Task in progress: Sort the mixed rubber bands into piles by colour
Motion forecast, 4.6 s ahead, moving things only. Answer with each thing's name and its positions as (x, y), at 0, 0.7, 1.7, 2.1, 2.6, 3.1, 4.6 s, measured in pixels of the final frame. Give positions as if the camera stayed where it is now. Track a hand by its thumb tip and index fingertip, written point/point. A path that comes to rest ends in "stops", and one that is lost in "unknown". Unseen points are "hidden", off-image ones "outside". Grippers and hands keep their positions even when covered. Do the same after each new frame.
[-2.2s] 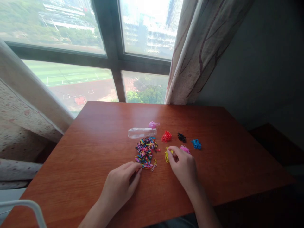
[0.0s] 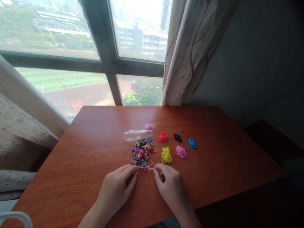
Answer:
pink rubber band: (151, 169) (185, 153) hidden hidden hidden hidden hidden
yellow rubber band: (151, 163) (151, 163) hidden hidden (165, 155) hidden hidden
left hand: (136, 173)/(139, 173) (135, 174)/(139, 173) (148, 165)/(149, 170) (147, 165)/(149, 169) (160, 162)/(160, 166) (159, 157)/(159, 160) (132, 169)/(133, 169)
right hand: (157, 169)/(155, 173) (189, 154)/(189, 156) (161, 172)/(158, 175) (162, 171)/(159, 175) (162, 177)/(159, 183) (161, 177)/(157, 183) (149, 170)/(145, 170)

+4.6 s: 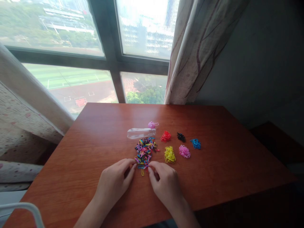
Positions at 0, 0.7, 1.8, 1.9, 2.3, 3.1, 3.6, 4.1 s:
blue rubber band: (144, 167) (144, 169) (198, 143) (197, 143) hidden hidden hidden hidden
yellow rubber band: (143, 172) (143, 172) (143, 172) (143, 172) (143, 172) (147, 172) (173, 153) (171, 150)
left hand: (134, 166)/(136, 166) (136, 171)/(140, 171) (138, 171)/(141, 171) (138, 172)/(141, 171) (137, 172)/(142, 172) (140, 171)/(144, 172) (171, 153)/(169, 156) (167, 156)/(167, 157)
right hand: (152, 168)/(148, 168) (148, 172)/(145, 170) (200, 143)/(201, 142) (200, 144)/(199, 144) (174, 161)/(169, 160) (163, 175)/(159, 174) (165, 177)/(159, 179) (165, 177)/(159, 178)

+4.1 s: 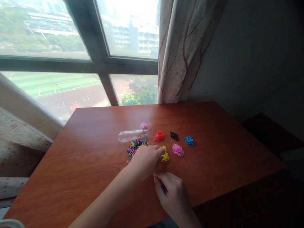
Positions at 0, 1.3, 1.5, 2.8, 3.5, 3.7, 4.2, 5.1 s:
red rubber band: hidden (139, 172) (139, 172) (138, 170) (161, 133) (160, 133) hidden hidden
left hand: (160, 157)/(160, 158) (134, 175)/(137, 174) (135, 176)/(137, 176) (131, 172)/(135, 174) (157, 133)/(156, 134) (156, 135)/(156, 137) (136, 157)/(136, 158) (131, 172)/(134, 172)
right hand: (159, 179)/(153, 179) (148, 171)/(144, 170) (146, 172)/(142, 171) (146, 174)/(141, 174) (146, 174)/(142, 175) (146, 174)/(142, 175) (149, 171)/(144, 171) (149, 166)/(146, 169)

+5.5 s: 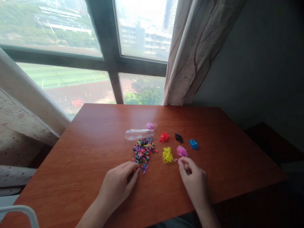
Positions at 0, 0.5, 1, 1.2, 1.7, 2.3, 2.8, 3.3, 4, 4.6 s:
pink rubber band: (176, 160) (188, 151) (186, 155) hidden hidden hidden hidden hidden hidden hidden
blue rubber band: hidden hidden hidden hidden hidden (145, 167) (146, 166) (146, 166) (147, 166) (199, 147)
right hand: (180, 162)/(179, 164) (192, 152)/(191, 155) (191, 155)/(189, 157) (187, 158)/(186, 159) (152, 170)/(149, 167) (151, 169)/(147, 169) (151, 168)/(148, 168) (151, 168)/(147, 170) (151, 168)/(148, 168) (202, 149)/(201, 149)

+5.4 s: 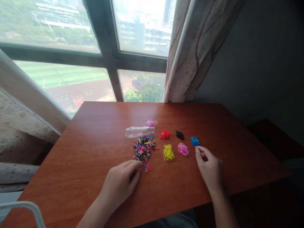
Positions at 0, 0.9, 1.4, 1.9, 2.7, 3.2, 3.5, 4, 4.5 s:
red rubber band: (150, 167) (150, 167) (150, 167) (150, 167) (152, 164) (164, 135) (165, 135) (162, 146) (162, 142)
left hand: (138, 169)/(142, 168) (139, 168)/(141, 168) (139, 168)/(142, 163) (138, 167)/(141, 165) (149, 165)/(150, 165) (164, 135)/(163, 135) (165, 135)/(163, 135) (147, 148)/(151, 147) (159, 142)/(160, 143)
right hand: (197, 150)/(195, 149) (159, 168)/(155, 168) stops

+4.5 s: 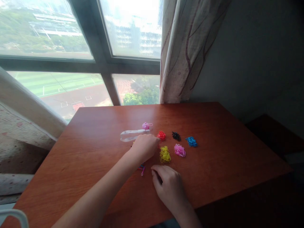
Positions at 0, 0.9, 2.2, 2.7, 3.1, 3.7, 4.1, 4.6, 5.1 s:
red rubber band: (158, 144) (163, 135) hidden hidden hidden hidden hidden hidden hidden
pink rubber band: (143, 173) (143, 173) (143, 173) (143, 175) (170, 167) (170, 165) (170, 164) (183, 154) hidden
left hand: (155, 145)/(156, 146) (160, 141)/(161, 140) (135, 176)/(138, 176) stops
right hand: (157, 172)/(151, 172) (157, 172)/(151, 173) (149, 170)/(144, 168) (150, 174)/(148, 179) (183, 161)/(180, 162) (177, 168)/(174, 170) (174, 167)/(173, 169) (187, 157)/(185, 157) (178, 162)/(175, 162)

